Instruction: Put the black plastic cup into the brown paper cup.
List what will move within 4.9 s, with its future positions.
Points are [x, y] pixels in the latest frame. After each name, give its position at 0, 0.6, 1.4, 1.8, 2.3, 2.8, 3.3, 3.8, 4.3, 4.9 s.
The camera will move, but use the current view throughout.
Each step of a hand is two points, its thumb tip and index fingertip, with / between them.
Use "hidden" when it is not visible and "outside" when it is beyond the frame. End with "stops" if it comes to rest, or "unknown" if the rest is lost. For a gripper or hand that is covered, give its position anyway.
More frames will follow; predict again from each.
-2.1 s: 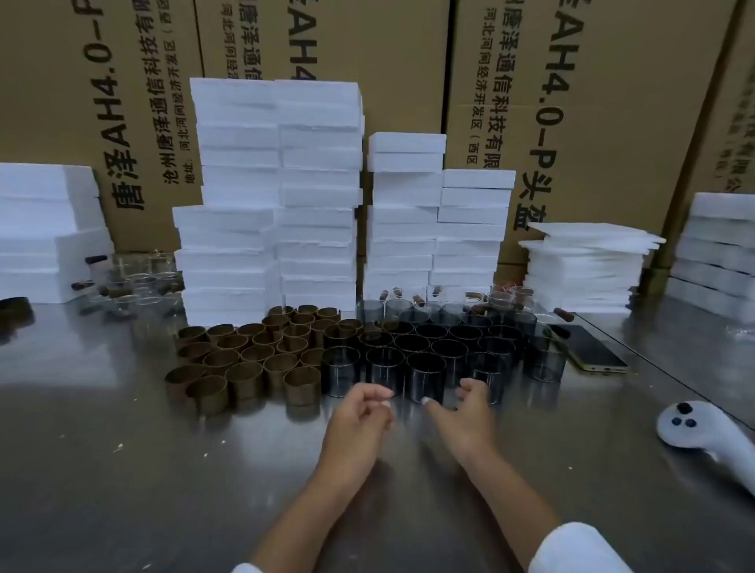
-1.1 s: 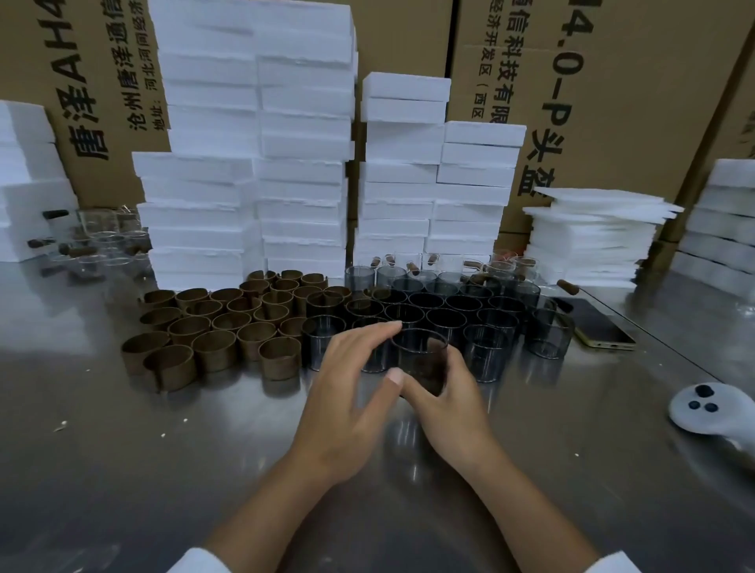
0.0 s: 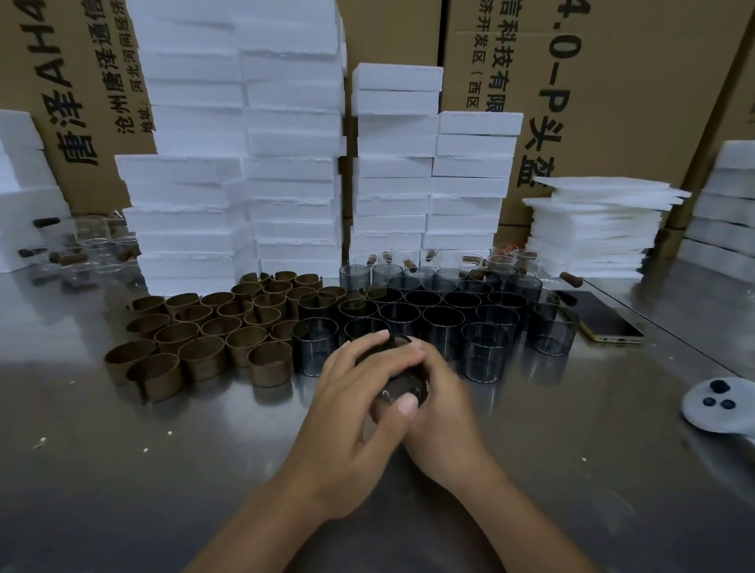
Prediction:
smoky black translucent cup: [399, 372] [414, 359] [403, 374] [416, 362] [395, 363] [360, 358] [383, 367] [387, 358] stops
left hand: [409, 385]/[427, 344] [379, 376]/[396, 344] [410, 388]/[432, 357] [392, 380]/[409, 351] [404, 376]/[378, 313] [378, 371]/[365, 333] [403, 394]/[383, 340] [406, 388]/[389, 333] [405, 387]/[384, 327] [405, 385]/[392, 333]
right hand: [367, 395]/[380, 349] [376, 380]/[410, 345] [370, 398]/[386, 354] [379, 381]/[409, 346] [364, 393]/[386, 344] [389, 386]/[409, 336] [409, 349]/[392, 343] [412, 333]/[365, 338] [414, 348]/[387, 366] [422, 328]/[366, 338]

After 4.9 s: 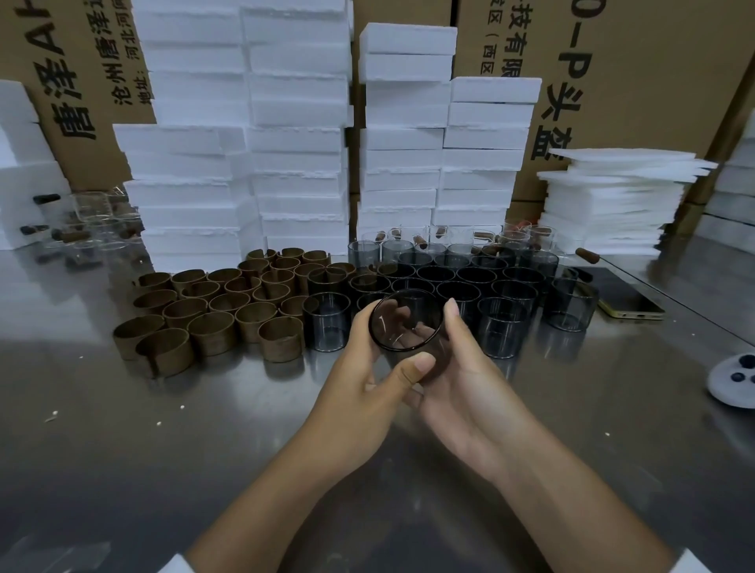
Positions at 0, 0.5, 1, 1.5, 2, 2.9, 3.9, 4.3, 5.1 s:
smoky black translucent cup: [409, 332] [403, 337] [408, 342] [399, 340] [399, 337] [400, 330] [395, 328] [394, 332] [399, 326]
left hand: [427, 358]/[410, 305] [426, 360]/[404, 308] [423, 362]/[412, 318] [416, 342]/[411, 315] [411, 334]/[408, 320] [390, 323]/[414, 319] [386, 324]/[403, 311] [374, 317]/[414, 324] [378, 313]/[407, 309]
right hand: [444, 300]/[382, 311] [434, 319]/[397, 353] [439, 314]/[391, 324] [427, 313]/[382, 328] [410, 332]/[402, 311] [425, 321]/[398, 304] [418, 326]/[391, 297] [410, 322]/[374, 327] [424, 315]/[382, 313]

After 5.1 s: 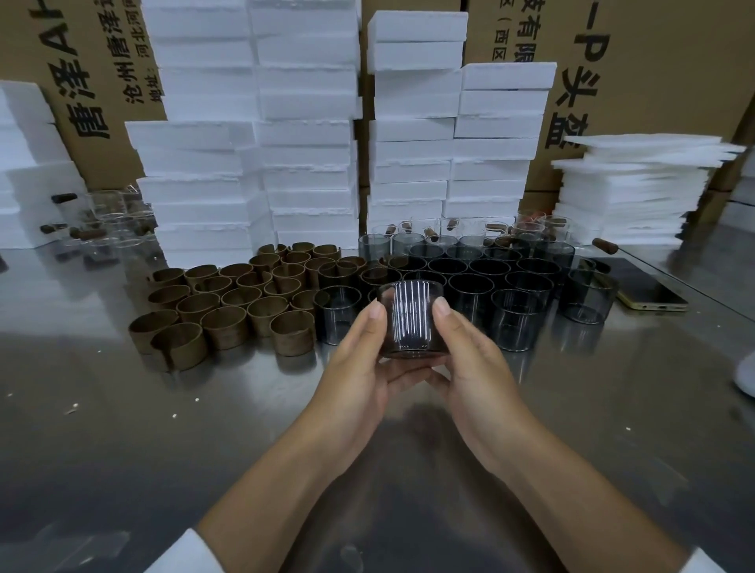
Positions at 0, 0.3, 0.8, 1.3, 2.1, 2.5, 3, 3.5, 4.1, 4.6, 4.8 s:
smoky black translucent cup: [412, 318] [415, 321] [408, 319] [409, 321] [408, 315] [432, 333] [405, 313] [429, 304] [418, 320] [419, 311] [428, 310]
brown paper cup sleeve: [293, 332] [293, 332] [293, 332] [293, 332] [293, 332] [293, 332] [293, 332] [294, 333] [341, 279] [410, 300] [416, 303]
left hand: [389, 305]/[420, 301] [391, 314]/[410, 309] [388, 306]/[428, 311] [401, 304]/[412, 302] [389, 303]/[420, 303] [451, 356]/[425, 320] [393, 303]/[415, 326] [302, 344]/[283, 316] [350, 290]/[317, 265] [424, 329]/[395, 265] [432, 337]/[400, 267]
right hand: [437, 307]/[393, 306] [426, 311]/[400, 307] [435, 315]/[416, 297] [428, 320]/[434, 287] [436, 310]/[403, 300] [451, 303]/[418, 314] [411, 327]/[409, 306] [442, 314]/[419, 317] [422, 317]/[412, 322] [440, 303]/[405, 298] [459, 295]/[429, 270]

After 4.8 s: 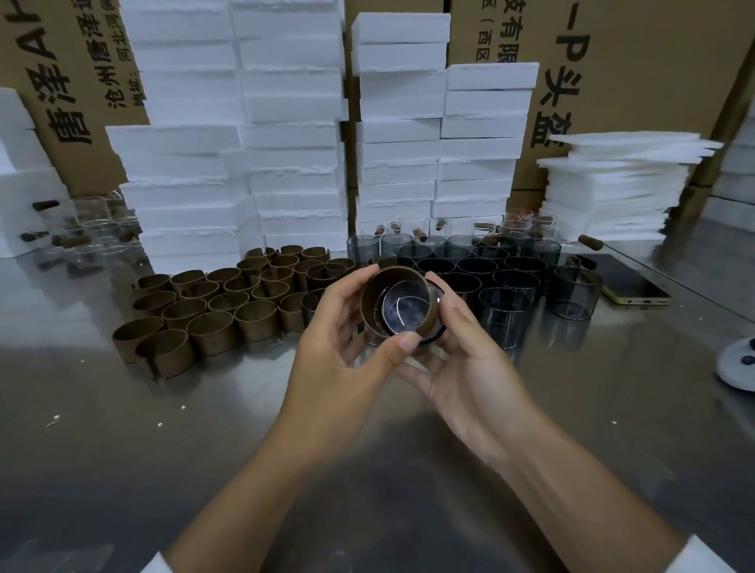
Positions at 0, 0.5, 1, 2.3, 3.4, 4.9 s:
smoky black translucent cup: [414, 311] [409, 322] [412, 321] [401, 319] [411, 339] [561, 342]
brown paper cup sleeve: [399, 304] [406, 313] [412, 317] [402, 316] [395, 331] [556, 351]
left hand: [418, 337]/[384, 269] [398, 320]/[391, 272] [404, 327]/[402, 291] [395, 331]/[403, 312] [423, 385]/[396, 296] [378, 363]/[385, 332]
right hand: [444, 295]/[414, 271] [417, 321]/[406, 281] [405, 309]/[408, 284] [452, 292]/[395, 300] [436, 302]/[391, 312] [527, 357]/[574, 309]

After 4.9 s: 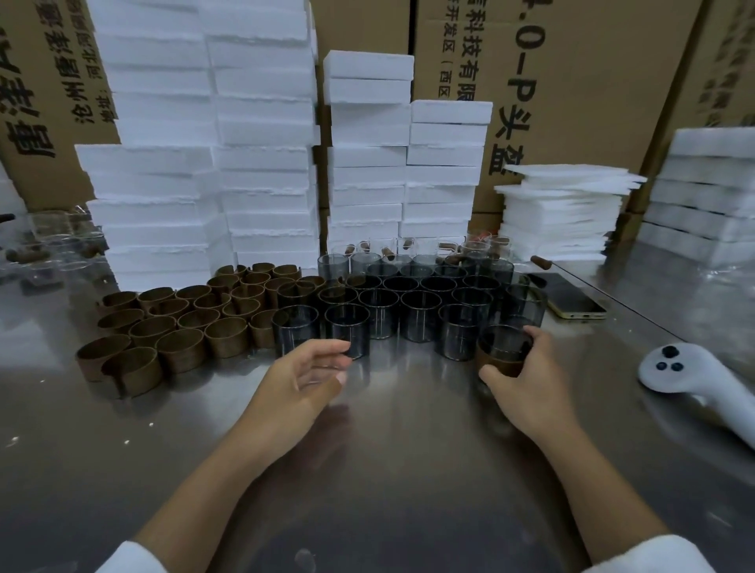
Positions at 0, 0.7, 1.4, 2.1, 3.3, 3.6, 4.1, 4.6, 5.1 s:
smoky black translucent cup: [504, 352] [499, 342] [494, 331] stops
brown paper cup sleeve: [500, 360] [497, 349] [494, 338] stops
smoky black translucent cup: [460, 331] [460, 331] [371, 358] [391, 328] [399, 331] [379, 337] [386, 343] [386, 334] [360, 332]
left hand: [344, 375]/[351, 346] [353, 373]/[365, 354] [340, 359]/[350, 331] [375, 326]/[388, 296] [381, 333]/[394, 308] [365, 317]/[369, 295] [382, 323]/[410, 315] [380, 336]/[370, 293] [387, 344]/[365, 302]
right hand: [480, 367]/[520, 323] [440, 326]/[455, 289] [353, 372]/[384, 339] [367, 334]/[401, 305] [367, 344]/[408, 311] [355, 360]/[390, 316] [352, 362]/[386, 320] [362, 352]/[397, 312] [350, 369]/[371, 308]

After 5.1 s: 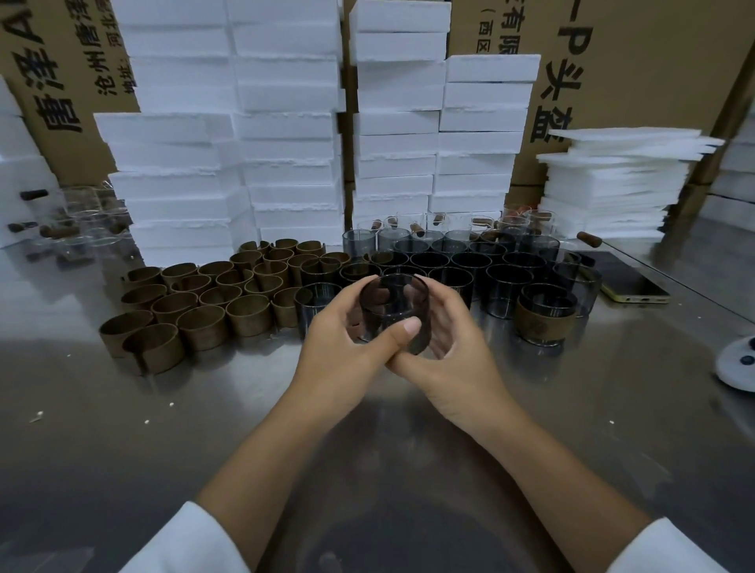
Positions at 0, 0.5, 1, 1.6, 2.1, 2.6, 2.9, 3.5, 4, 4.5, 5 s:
smoky black translucent cup: [395, 313] [399, 313] [405, 317] [407, 322] [410, 315] [406, 319] [410, 317] [398, 320] [408, 311] [406, 300] [414, 304]
left hand: [421, 327]/[397, 279] [426, 333]/[390, 277] [428, 331]/[403, 286] [429, 343]/[400, 280] [435, 332]/[403, 280] [432, 338]/[409, 283] [439, 338]/[414, 277] [411, 299]/[412, 298] [398, 295]/[404, 285] [385, 276]/[426, 284] [409, 295]/[431, 291]
right hand: [379, 353]/[403, 286] [430, 302]/[421, 308] [430, 307]/[388, 310] [430, 317]/[409, 333] [440, 306]/[407, 303] [434, 311]/[389, 334] [434, 307]/[413, 320] [417, 293]/[386, 297] [423, 292]/[395, 291] [439, 278]/[392, 289] [430, 291]/[414, 276]

